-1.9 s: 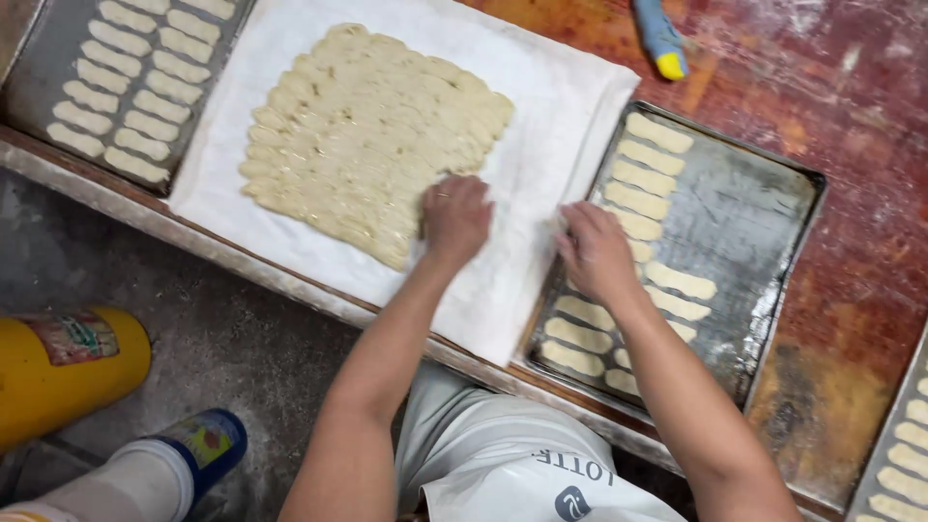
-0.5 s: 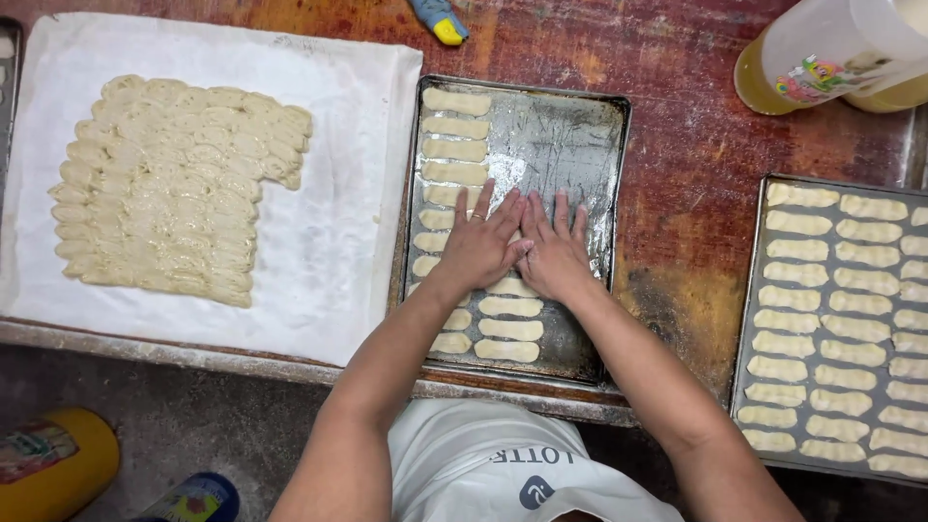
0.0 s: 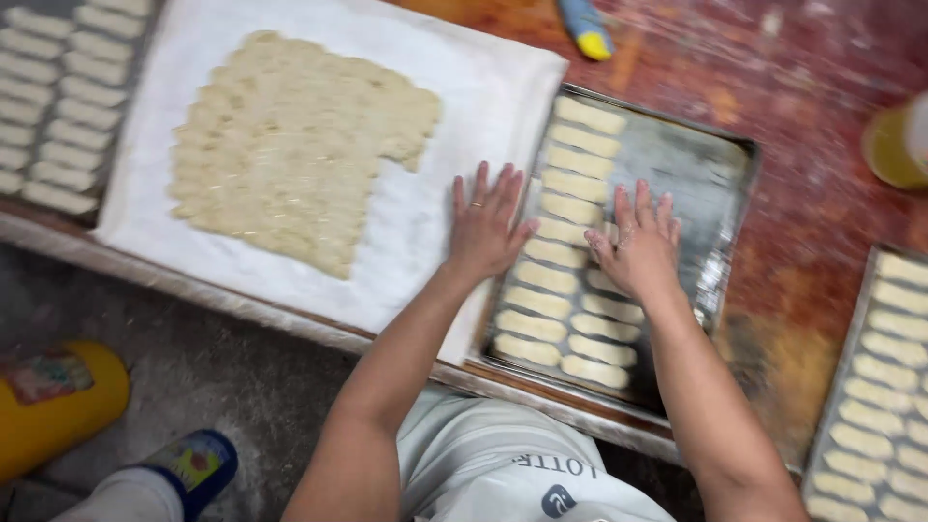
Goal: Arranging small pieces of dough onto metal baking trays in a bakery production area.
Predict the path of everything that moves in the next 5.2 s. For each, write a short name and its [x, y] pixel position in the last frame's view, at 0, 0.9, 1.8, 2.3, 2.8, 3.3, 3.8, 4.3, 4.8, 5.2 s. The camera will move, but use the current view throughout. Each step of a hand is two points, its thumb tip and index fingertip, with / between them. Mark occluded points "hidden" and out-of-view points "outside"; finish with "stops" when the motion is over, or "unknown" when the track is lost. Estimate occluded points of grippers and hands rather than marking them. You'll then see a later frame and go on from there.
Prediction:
small dough strip: hidden [518, 192] [632, 218] stops
small dough strip: hidden hidden hidden hidden [434, 141] [518, 191] [636, 193] stops
left hand: [534, 222]/[522, 174] [503, 193]/[512, 179] [649, 252]/[640, 209] [520, 211]/[507, 166] [419, 153]/[419, 150] [498, 188]/[504, 187] [640, 189]/[633, 187] [655, 232]/[643, 190] [437, 159]/[431, 143] [424, 143]/[424, 143]
right hand: [591, 234]/[620, 194] [512, 193]/[513, 177] [635, 261]/[643, 214] [622, 201]/[659, 166] [430, 140]/[427, 131] [506, 196]/[506, 177] [653, 191]/[648, 188] [638, 239]/[652, 193] [515, 180]/[518, 154] [437, 129]/[431, 116]

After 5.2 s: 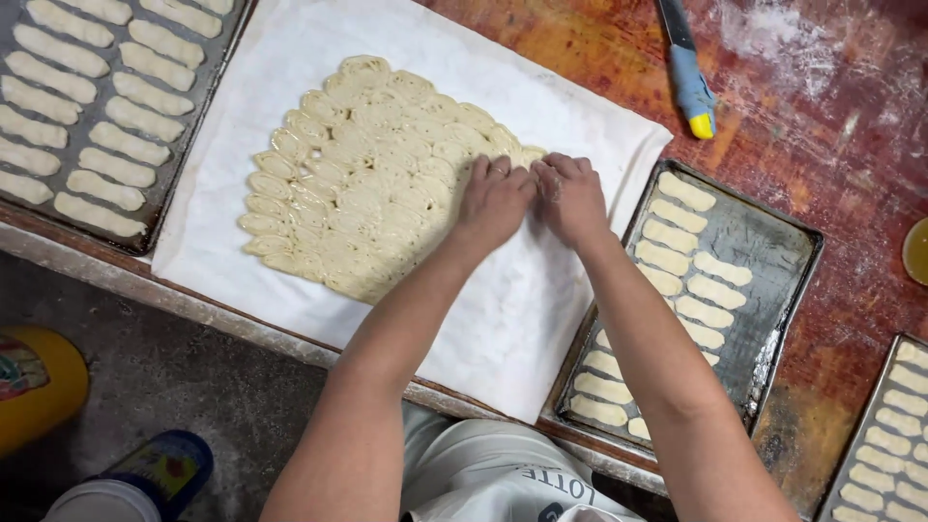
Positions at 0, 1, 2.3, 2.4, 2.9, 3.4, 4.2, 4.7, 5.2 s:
small dough strip: [532, 168] [716, 241] [741, 248] stops
small dough strip: hidden [541, 160] [531, 160] [523, 156] [706, 219] [733, 219] [763, 220] [751, 226] [751, 226]
left hand: [530, 197]/[527, 195] [714, 241]/[714, 235] [517, 175]/[525, 152] [515, 169]/[519, 148] [584, 194]/[585, 172] [729, 226]/[729, 211] [783, 260]/[765, 220] [760, 281]/[751, 229] [424, 335]/[422, 324]
right hand: [545, 184]/[536, 167] [729, 245]/[725, 238] [539, 185]/[537, 170] [531, 178]/[531, 167] [702, 231]/[708, 223] [766, 227]/[767, 211] [746, 254]/[758, 222] [747, 268]/[788, 227] [463, 317]/[456, 298]

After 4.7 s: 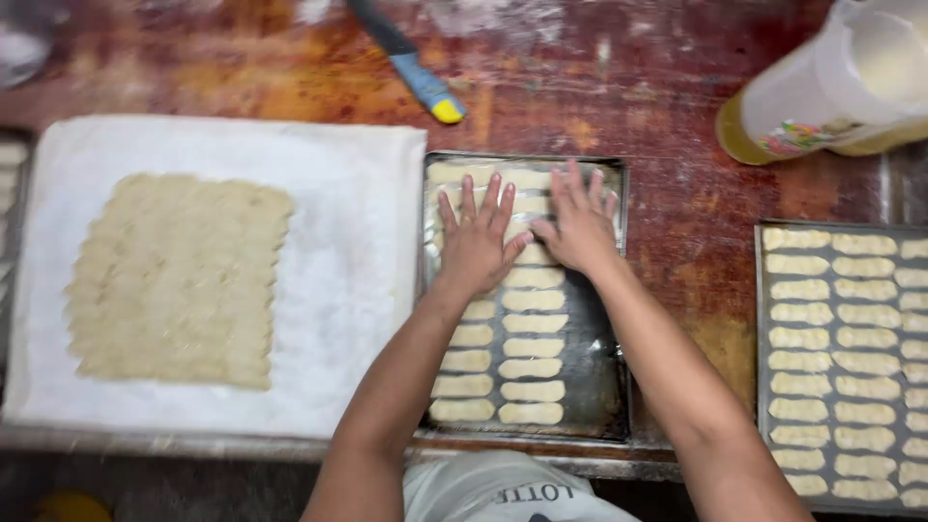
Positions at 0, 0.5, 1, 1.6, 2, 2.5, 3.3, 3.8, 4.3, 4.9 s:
metal baking tray: [525, 294] [525, 294] [525, 294] [525, 294] [525, 294] [525, 294] [525, 294] [525, 294] [522, 296] [535, 277]
small dough strip: hidden [263, 374] [287, 379] [558, 386] [585, 406] [585, 408] [594, 421] [591, 424] [537, 416] [537, 416]
left hand: [530, 234]/[511, 188] [247, 396]/[240, 385] [258, 404]/[263, 400] [550, 401]/[554, 384] [585, 423]/[583, 411] [579, 423]/[578, 412] [614, 484]/[595, 424] [604, 480]/[585, 417] [509, 453]/[496, 439] [494, 417]/[492, 403]
right hand: [533, 224]/[555, 172] [291, 365]/[283, 349] [276, 360]/[271, 353] [569, 405]/[566, 387] [599, 416]/[599, 407] [602, 422]/[600, 413] [608, 487]/[603, 429] [597, 488]/[604, 424] [594, 443]/[611, 403] [567, 443]/[571, 416]

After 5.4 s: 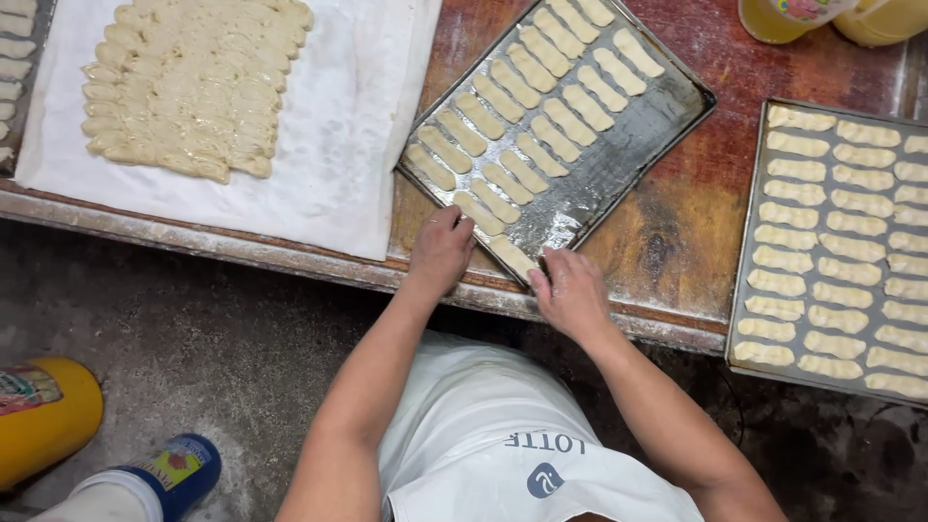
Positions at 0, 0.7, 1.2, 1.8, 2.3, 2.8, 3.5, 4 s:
small dough strip: hidden [233, 171] [275, 185] [525, 206] [534, 232] [542, 236] [555, 229] [555, 229]
left hand: [472, 237]/[470, 226] [239, 181]/[231, 172] [247, 185]/[244, 184] [512, 209]/[517, 186] [527, 229]/[527, 221] [550, 266]/[540, 227] [466, 230]/[452, 195] [304, 164]/[281, 141]
right hand: [532, 274]/[546, 251] [296, 201]/[293, 182] [264, 184]/[268, 179] [532, 209]/[536, 192] [543, 233]/[545, 234] [541, 281]/[550, 228] [546, 231]/[572, 197] [314, 173]/[313, 159]

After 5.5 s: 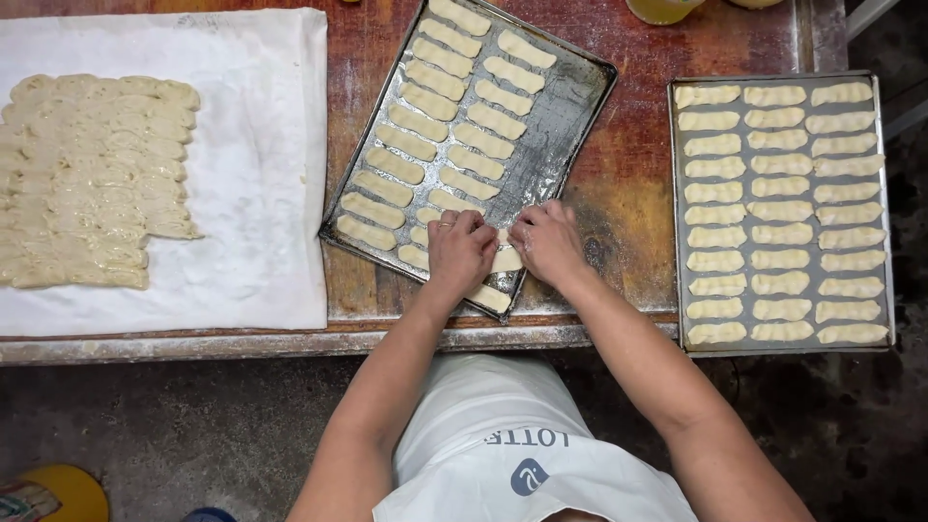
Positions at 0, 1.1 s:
left hand: [495, 242]/[492, 236] [485, 271]/[466, 227]
right hand: [518, 242]/[516, 237] [545, 237]/[548, 210]

